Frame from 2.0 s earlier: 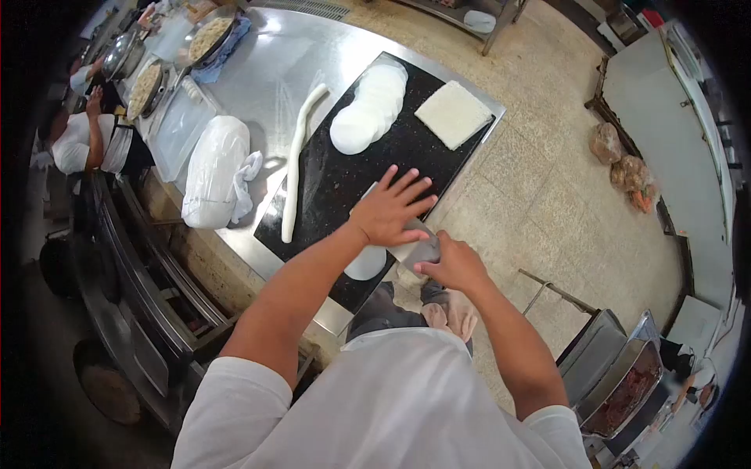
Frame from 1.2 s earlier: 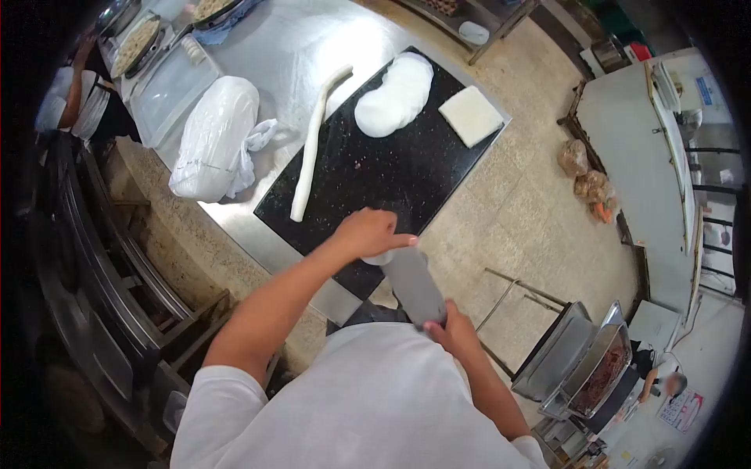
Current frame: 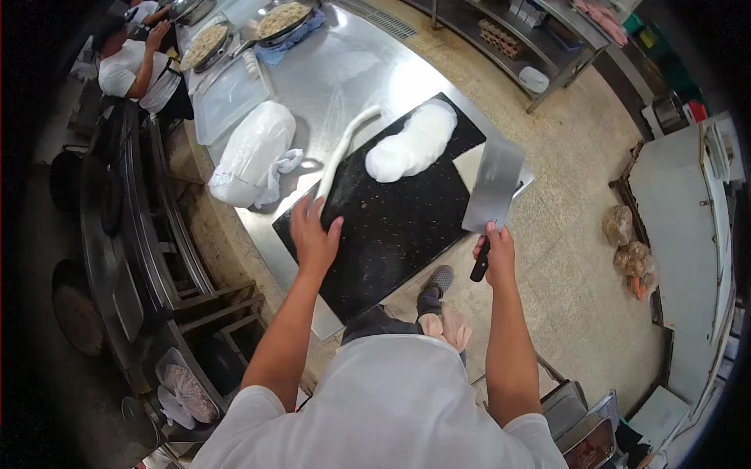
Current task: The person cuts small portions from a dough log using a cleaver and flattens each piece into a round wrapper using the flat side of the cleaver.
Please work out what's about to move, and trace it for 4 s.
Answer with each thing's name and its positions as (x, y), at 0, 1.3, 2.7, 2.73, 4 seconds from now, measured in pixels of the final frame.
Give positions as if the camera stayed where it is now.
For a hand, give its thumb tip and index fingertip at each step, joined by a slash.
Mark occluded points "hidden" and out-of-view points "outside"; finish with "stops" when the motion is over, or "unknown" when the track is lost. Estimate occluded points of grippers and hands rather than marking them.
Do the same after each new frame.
steel cleaver with black handle: (492, 199) (511, 256) (392, 276) (388, 290) (413, 288)
left hand: (343, 216)/(328, 193) (395, 289)/(406, 257) (406, 276)/(428, 248) (402, 289)/(424, 262) (430, 289)/(451, 261)
right hand: (490, 220)/(485, 226) (502, 278)/(492, 279) (392, 304)/(417, 288) (391, 311)/(416, 293) (412, 309)/(437, 297)

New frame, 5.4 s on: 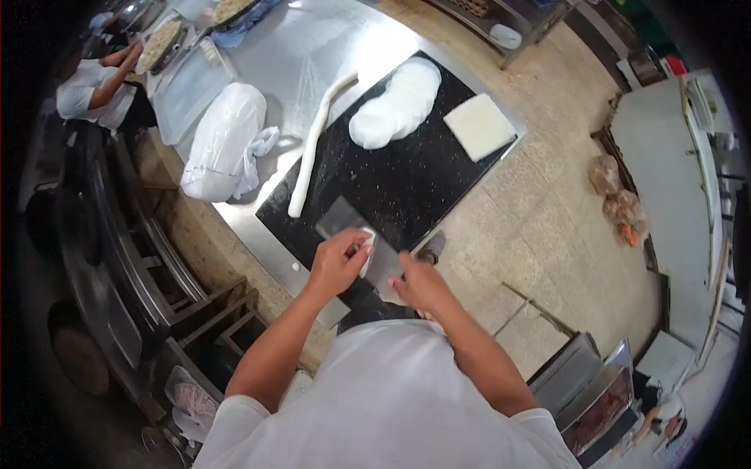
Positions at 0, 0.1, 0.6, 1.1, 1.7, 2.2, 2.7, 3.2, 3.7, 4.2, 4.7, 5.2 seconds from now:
steel cleaver with black handle: (373, 253) (387, 279) (496, 171) (357, 213) (386, 277) (480, 155) (390, 266) (396, 249) (403, 244) (408, 242) (418, 244) (419, 238)
long thin dough log: (311, 142) (311, 142) (311, 142) (311, 149) (304, 157) stops
round white dough wrapper: (366, 250) (369, 259) (364, 131) stops
left hand: (367, 246)/(366, 231) (367, 236)/(366, 223) (347, 174)/(328, 156) (294, 218)/(283, 212) (319, 259)/(312, 263) (416, 249)/(420, 214) (413, 252)/(426, 217) (406, 250)/(428, 223) (418, 242)/(433, 211) (425, 237)/(440, 206) (439, 240)/(452, 206) (441, 237)/(458, 201)
right hand: (393, 276)/(405, 262) (402, 291)/(410, 275) (487, 205)/(488, 213) (388, 248)/(395, 245) (415, 307)/(423, 303) (484, 174)/(477, 182) (403, 264)/(409, 259) (402, 271)/(421, 250) (406, 271)/(430, 250) (413, 265)/(436, 245) (422, 266)/(444, 246) (422, 259)/(446, 240)

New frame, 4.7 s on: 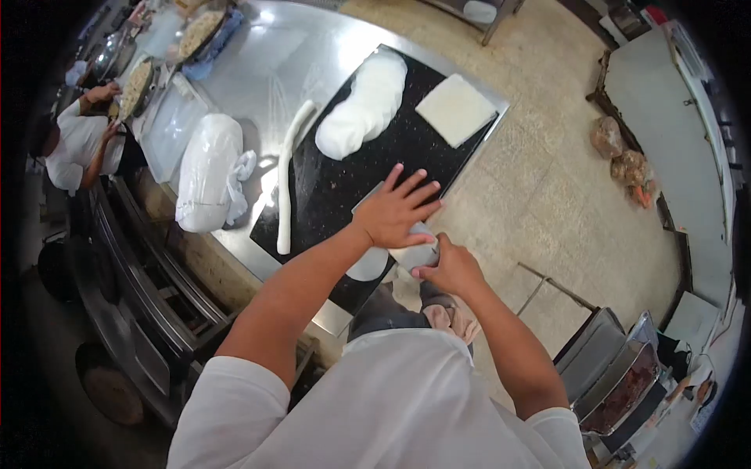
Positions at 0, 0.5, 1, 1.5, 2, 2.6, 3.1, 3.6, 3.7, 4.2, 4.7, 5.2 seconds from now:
steel cleaver with black handle: (410, 243) (409, 237) (420, 289) (380, 277) (475, 133) (290, 261) (400, 275) (461, 148) (439, 187) (387, 251) (383, 243) (388, 242)
round white dough wrapper: (366, 261) (366, 261) (351, 260) (351, 237) (329, 143) stops
left hand: (429, 236)/(438, 199) (430, 233)/(442, 193) (369, 245)/(360, 235) (334, 211)/(333, 200) (298, 215)/(279, 206) (285, 251)/(274, 245) (340, 277)/(330, 265) (398, 236)/(395, 202) (397, 236)/(392, 200) (408, 225)/(411, 186) (398, 243)/(414, 209) (404, 231)/(418, 195)
right hand: (417, 265)/(439, 240) (416, 258)/(440, 234) (428, 327)/(446, 309) (410, 292)/(415, 274) (470, 162)/(470, 169) (325, 275)/(329, 271) (428, 307)/(433, 303) (470, 166)/(464, 178) (450, 213)/(452, 220) (404, 259)/(419, 247) (397, 273)/(417, 245) (399, 267)/(423, 240)

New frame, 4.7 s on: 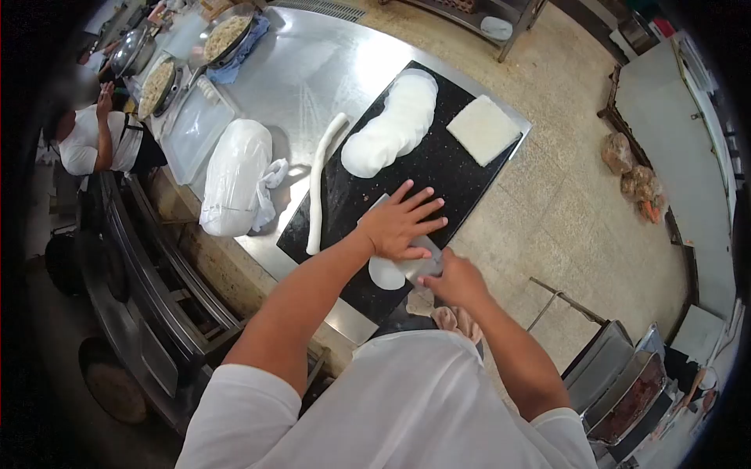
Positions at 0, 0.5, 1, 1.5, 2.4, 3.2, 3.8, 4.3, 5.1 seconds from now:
steel cleaver with black handle: (412, 256) (417, 254) (424, 252) (437, 238) (400, 296) (457, 229) (373, 307) (421, 240) (350, 321)
round white dough wrapper: (387, 271) (387, 271) (387, 271) (387, 271) (385, 275) (353, 166) stops
left hand: (427, 255)/(443, 223) (434, 244)/(447, 211) (441, 243)/(455, 207) (454, 226)/(463, 186) (377, 259)/(376, 244) (503, 219)/(484, 225) (395, 296)/(389, 300) (327, 319)/(328, 311) (323, 329)/(321, 326)
right hand: (425, 285)/(443, 258) (426, 279)/(449, 253) (431, 275)/(451, 249) (442, 267)/(465, 246) (423, 306)/(431, 287) (485, 264)/(487, 248) (408, 325)/(415, 309) (435, 265)/(442, 244) (387, 346)/(390, 326)

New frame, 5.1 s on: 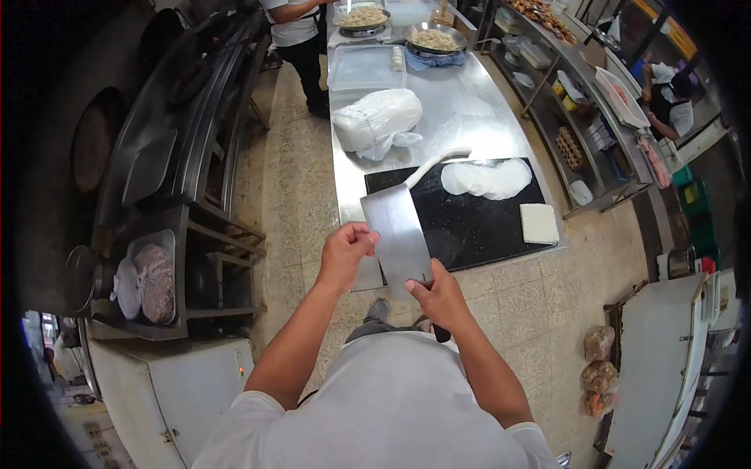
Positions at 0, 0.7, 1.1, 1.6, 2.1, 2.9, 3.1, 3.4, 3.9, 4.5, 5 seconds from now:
steel cleaver with black handle: (399, 244) (351, 278) (342, 268) (360, 246) (418, 225) (476, 237) (413, 203) (394, 204) (503, 288) (425, 289) (420, 289)
left hand: (376, 233)/(372, 232) (253, 262)/(251, 257) (256, 267)/(257, 258) (335, 246)/(345, 254) (296, 224)/(308, 230) (395, 200)/(388, 187) (384, 190)/(379, 182) (380, 190)/(379, 182) (430, 269)/(445, 249) (443, 281)/(466, 263) (426, 291)/(452, 280)
right hand: (408, 281)/(417, 272) (380, 301)/(384, 288) (369, 290)/(376, 277) (384, 269)/(390, 262) (432, 270)/(433, 269) (470, 265)/(470, 269) (427, 239)/(433, 239) (410, 244)/(412, 241) (500, 314)/(495, 319) (435, 302)/(438, 307) (420, 306)/(429, 299)

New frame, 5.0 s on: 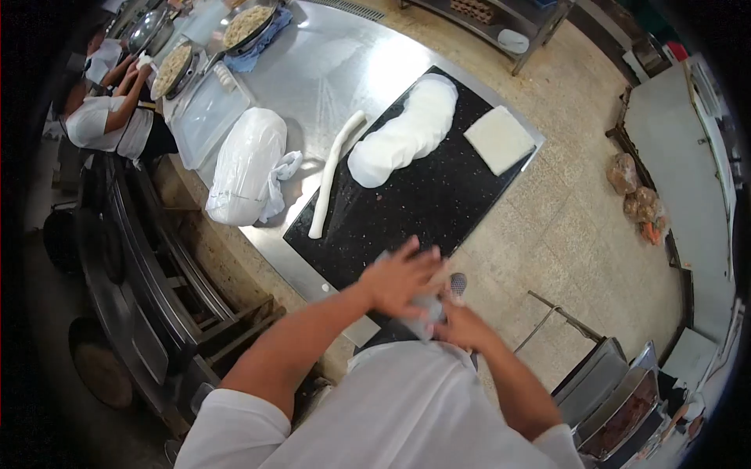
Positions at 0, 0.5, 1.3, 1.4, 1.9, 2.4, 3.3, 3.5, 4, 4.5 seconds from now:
steel cleaver with black handle: (417, 308) (416, 302) (422, 259) (421, 261) (427, 260) (433, 260) (436, 320) (434, 246) (445, 267) (502, 164)
round white dough wrapper: hidden hidden (392, 276) (392, 276) (392, 276) (392, 276) (393, 275) (393, 269) (374, 183) (361, 167)
left hand: (423, 309)/(442, 277) (429, 298)/(448, 266) (438, 250)/(453, 218) (440, 253)/(455, 219) (445, 254)/(459, 220) (453, 249)/(466, 213) (411, 270)/(398, 259) (394, 260)/(389, 246) (346, 177)/(335, 165) (321, 228)/(307, 225)
right hand: (427, 326)/(433, 303) (423, 317)/(440, 286) (429, 281)/(452, 261) (427, 294)/(449, 274) (430, 288)/(454, 268) (437, 284)/(459, 260) (446, 355)/(463, 339) (447, 281)/(462, 271) (472, 295)/(479, 281) (503, 189)/(502, 194)

